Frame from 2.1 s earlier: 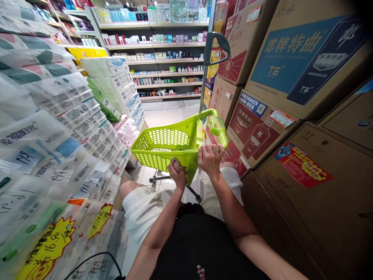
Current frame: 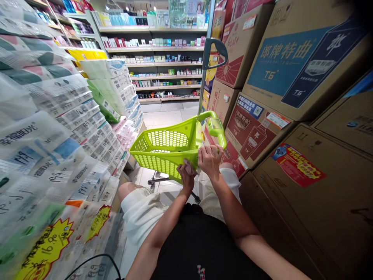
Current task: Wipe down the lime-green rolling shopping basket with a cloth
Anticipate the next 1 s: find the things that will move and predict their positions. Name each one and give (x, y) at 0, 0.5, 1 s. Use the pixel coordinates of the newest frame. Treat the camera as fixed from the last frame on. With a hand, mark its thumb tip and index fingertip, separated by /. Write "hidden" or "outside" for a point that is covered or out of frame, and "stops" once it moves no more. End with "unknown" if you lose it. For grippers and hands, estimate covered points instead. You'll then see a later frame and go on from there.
small pinkish-gray cloth: (188, 167) (179, 162) hidden
left hand: (190, 172)/(186, 167) (184, 168)/(177, 163) unknown

